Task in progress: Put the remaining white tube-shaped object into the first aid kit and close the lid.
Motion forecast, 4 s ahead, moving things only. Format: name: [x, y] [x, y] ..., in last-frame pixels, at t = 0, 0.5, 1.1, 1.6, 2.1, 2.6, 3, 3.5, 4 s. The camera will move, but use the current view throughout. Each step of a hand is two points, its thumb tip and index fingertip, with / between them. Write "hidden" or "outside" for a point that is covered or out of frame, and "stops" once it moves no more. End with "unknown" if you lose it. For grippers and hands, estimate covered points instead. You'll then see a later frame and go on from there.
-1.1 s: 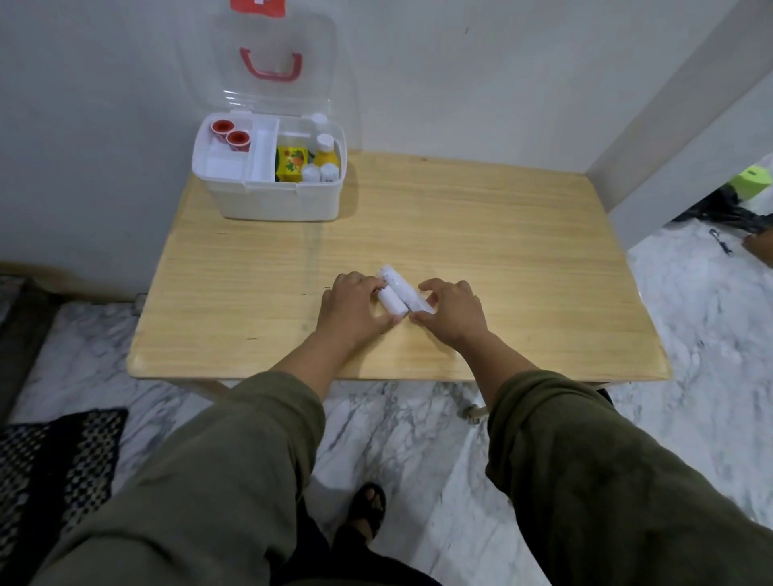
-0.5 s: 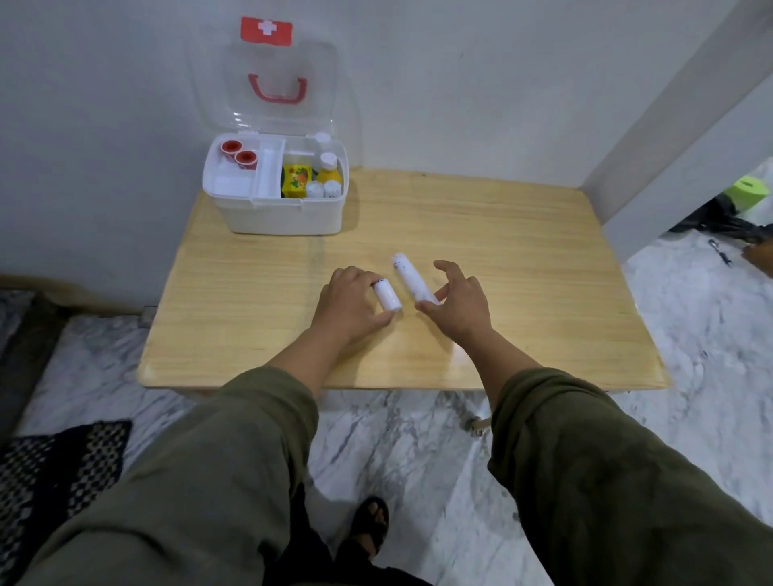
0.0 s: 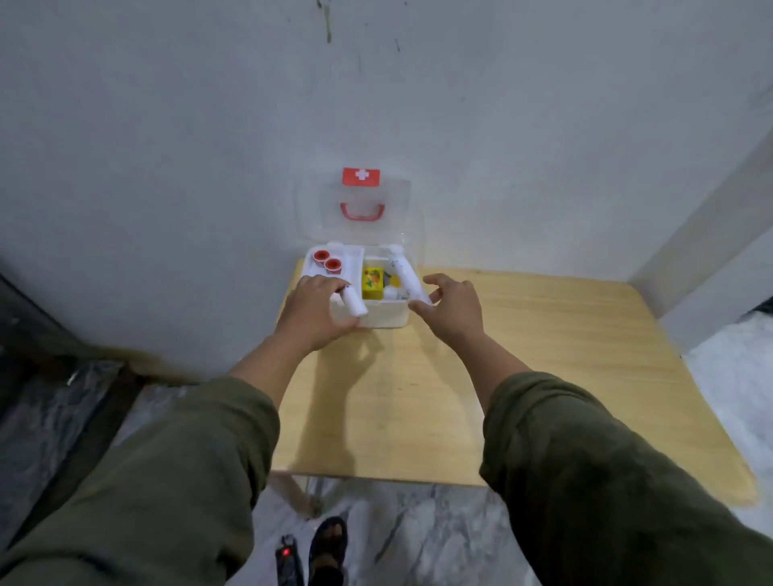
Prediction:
short white tube: [353, 301] [311, 278] [319, 283] [319, 283] [319, 283] hidden hidden hidden hidden
long white tube: [409, 280] [353, 260] [350, 270] stops
clear first aid kit lid with red handle and latch: [361, 209] [361, 209] [361, 209] [358, 208] [355, 227] [358, 265] [358, 270] [362, 262] [365, 255]
left hand: [358, 319]/[348, 288] [312, 290]/[312, 260] [311, 236]/[306, 216] [323, 183]/[316, 166] [320, 205]/[311, 202] [332, 258]/[327, 249] [345, 293]/[323, 253] [339, 287]/[327, 241] [337, 272]/[329, 228]
right hand: [411, 299]/[424, 275] [348, 273]/[372, 253] [351, 237]/[382, 222] [359, 163]/[382, 153] [369, 207]/[385, 199] [368, 275]/[385, 255] [360, 298]/[379, 264] [368, 289]/[374, 251] [365, 281]/[374, 236]

